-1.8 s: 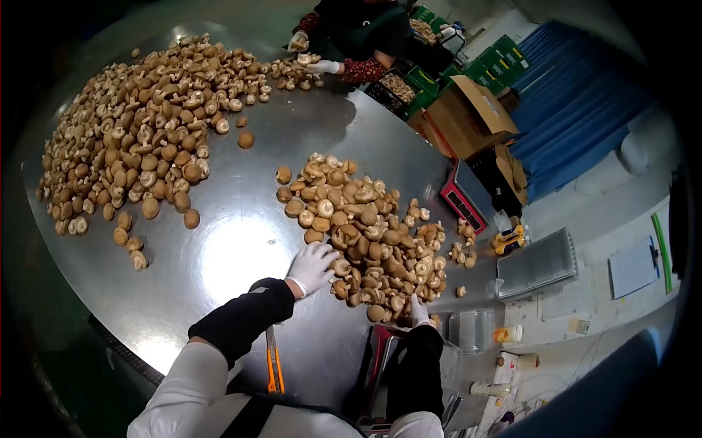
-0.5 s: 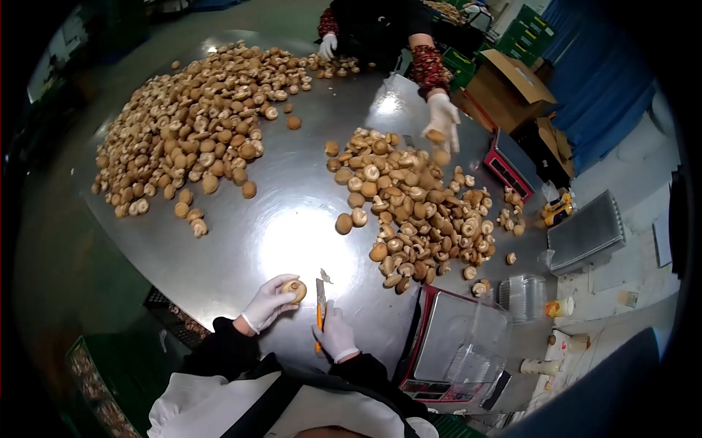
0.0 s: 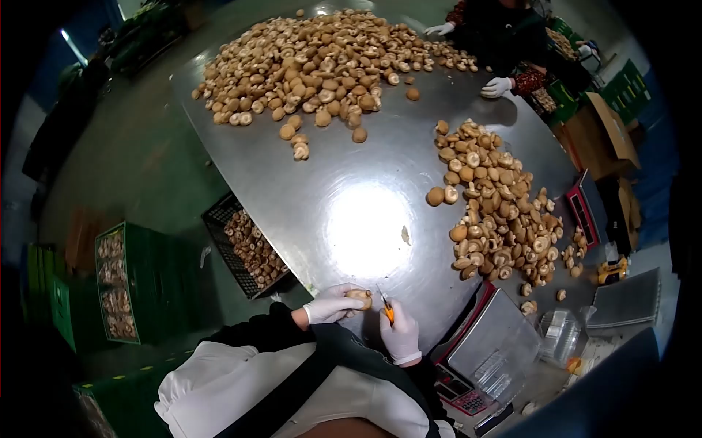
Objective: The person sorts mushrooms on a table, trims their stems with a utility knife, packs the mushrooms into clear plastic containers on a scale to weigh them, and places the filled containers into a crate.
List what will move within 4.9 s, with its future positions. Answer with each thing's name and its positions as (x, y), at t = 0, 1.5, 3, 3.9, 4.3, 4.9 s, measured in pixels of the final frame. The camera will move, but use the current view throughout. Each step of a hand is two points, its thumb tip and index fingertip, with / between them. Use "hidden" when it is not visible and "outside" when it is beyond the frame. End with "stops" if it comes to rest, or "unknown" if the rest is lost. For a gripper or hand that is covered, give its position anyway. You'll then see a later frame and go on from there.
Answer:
orange utility knife: (387, 309) (357, 325) (422, 312) stops
brown mushroom: (359, 299) (331, 312) hidden hidden hidden hidden
brown mushroom: hidden hidden hidden hidden (440, 213) (428, 237)
left hand: (362, 303)/(367, 293) (342, 322)/(327, 302) (440, 207)/(451, 187) (451, 230)/(460, 219) (439, 213)/(447, 203) (413, 281)/(419, 255)
right hand: (384, 312)/(388, 305) (352, 326)/(357, 318) (473, 244)/(483, 236) (494, 243)/(500, 238) (503, 243)/(506, 241) (421, 285)/(424, 283)

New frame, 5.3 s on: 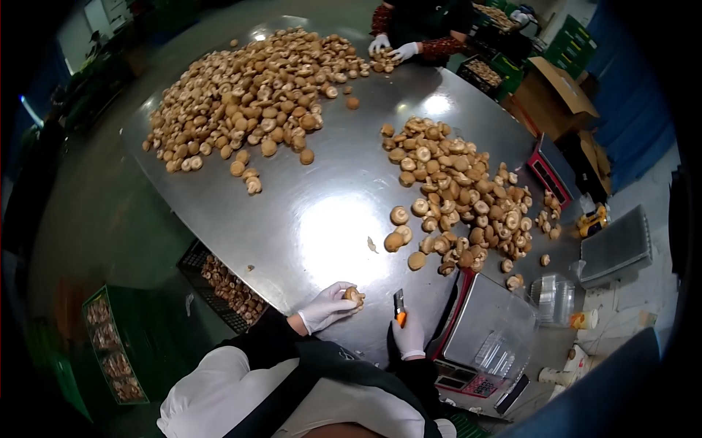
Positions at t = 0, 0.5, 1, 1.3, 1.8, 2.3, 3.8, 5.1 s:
orange utility knife: (400, 312) (347, 322) (367, 322) (392, 320) (398, 311) (379, 311) (360, 325) (394, 331)
brown mushroom: (352, 296) (330, 311) (318, 301) (376, 274) (403, 258) stops
brown mushroom: (394, 242) (394, 242) (394, 242) (394, 242) (388, 253) (366, 292) (346, 316) hidden
left hand: (355, 302)/(357, 290) (336, 322)/(332, 305) (326, 314)/(317, 291) (383, 286)/(382, 261) (391, 261)/(390, 246) (368, 304)/(367, 284) (349, 323)/(345, 304) (381, 241)/(386, 222)
right hand: (392, 321)/(405, 309) (346, 325)/(348, 317) (362, 327)/(369, 324) (387, 325)/(391, 318) (393, 314)/(401, 304) (377, 316)/(385, 292) (364, 332)/(367, 314) (450, 249)/(462, 242)

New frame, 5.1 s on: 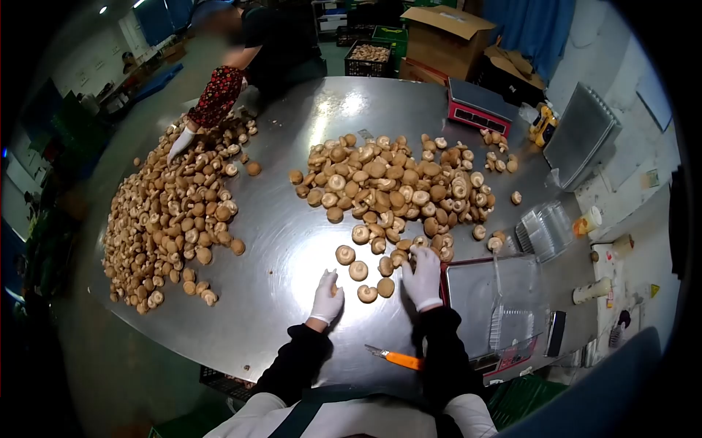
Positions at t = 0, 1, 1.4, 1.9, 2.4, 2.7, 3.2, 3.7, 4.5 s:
handful of brown mushrooms: (397, 261) (386, 273) (389, 273) (389, 287) (472, 308) (544, 328) (525, 326) (512, 326) (512, 326)
left hand: (340, 289)/(334, 269) (381, 297)/(384, 258) (387, 299)/(381, 268) (391, 310)/(374, 274) (464, 353)/(463, 299) (529, 362)/(545, 318) (518, 347)/(514, 335) (514, 341)/(522, 315) (422, 270)/(428, 254)
right hand: (405, 264)/(413, 249) (385, 276)/(396, 251) (384, 269)/(393, 256) (395, 264)/(404, 254) (492, 288)/(511, 274) (556, 316)/(571, 310) (534, 330)/(541, 316) (554, 315)/(551, 318) (406, 312)/(412, 291)

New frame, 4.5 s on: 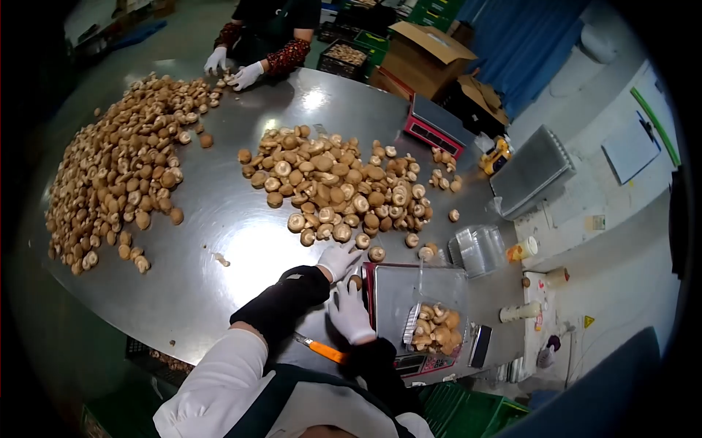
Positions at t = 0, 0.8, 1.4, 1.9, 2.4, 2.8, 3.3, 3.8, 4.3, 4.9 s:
orange utility knife: (321, 349) (321, 349) (321, 349) (321, 349) (321, 349) (321, 349) (317, 338) (295, 363) (308, 346) (343, 371)
brown mushroom: hidden hidden hidden hidden (441, 315) (349, 352) (263, 354) (278, 369) (284, 331) (284, 331)
left hand: (351, 266)/(360, 252) (321, 256)/(310, 248) (428, 321)/(427, 305) (325, 290)/(329, 274) (385, 326)/(385, 304) (344, 352)/(349, 338) (262, 354)/(266, 347) (272, 369)/(276, 360) (265, 350)/(262, 344) (270, 323)/(264, 310)
right hand: (332, 303)/(341, 284) (442, 343)/(451, 328) (470, 347)/(484, 334) (490, 336)/(496, 325) (447, 322)/(449, 310) (353, 366)/(357, 349) (321, 353)/(321, 338) (293, 373)/(297, 364) (316, 361)/(316, 345) (448, 351)/(461, 329)

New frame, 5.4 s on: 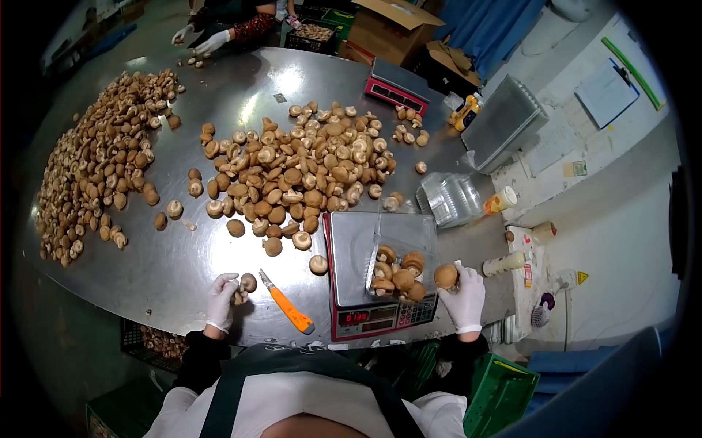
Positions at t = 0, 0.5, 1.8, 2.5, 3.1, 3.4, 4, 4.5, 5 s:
clear plastic clamshell container: (400, 263) (400, 263) (400, 263) (400, 263) (378, 266) (379, 266) (340, 299) (538, 366) hidden
handful of brown mushrooms: (398, 275) (398, 275) (398, 275) (398, 275) (377, 265) (378, 266) (339, 299) (533, 368) hidden
brown mushroom: (445, 276) (292, 313) (357, 260) hidden hidden hidden hidden hidden hidden
left hand: (234, 282)/(237, 276) (285, 326)/(289, 296) (363, 275)/(364, 251) (370, 259)/(367, 231) (336, 263)/(341, 266) (341, 278)/(339, 273) (314, 281)/(325, 263) (350, 320)/(359, 278) (296, 258)/(292, 229)
right hand: (440, 291)/(457, 265) (300, 309)/(289, 328) (441, 274)/(443, 262) (473, 260)/(468, 251) (418, 285)/(422, 270) (406, 299)/(407, 295) (387, 299)/(402, 288) (538, 385)/(538, 372) (479, 383)/(462, 385)

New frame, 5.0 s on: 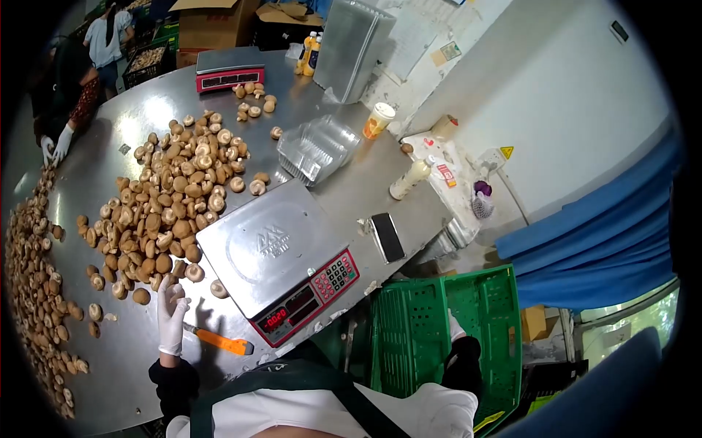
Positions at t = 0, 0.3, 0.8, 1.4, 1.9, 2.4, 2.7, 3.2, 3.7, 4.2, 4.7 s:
clear plastic clamshell container: (316, 150) (316, 150) (316, 147) (320, 148) (282, 241) (290, 239) stops
handful of brown mushrooms: hidden hidden hidden hidden hidden (158, 270) (158, 270) (151, 277) (150, 278) (156, 283) (134, 309)
left hand: (184, 300)/(168, 275) (174, 310)/(160, 289) (157, 342)/(140, 329) (160, 360)/(147, 353) (154, 342)/(142, 335) (125, 288)/(107, 275) (141, 292)/(121, 264) (140, 299)/(122, 253) (143, 300)/(129, 264) (153, 305)/(136, 273) (108, 314)/(120, 303)
right hand: (449, 307)/(434, 315) (476, 289)/(484, 290) (305, 158)/(307, 152) (330, 146)/(327, 148) (313, 268)/(307, 257) (171, 312)/(162, 289) (151, 293)/(149, 258) (143, 299)/(130, 257) (153, 304)/(136, 264) (157, 300)/(140, 271) (155, 246)/(144, 261)

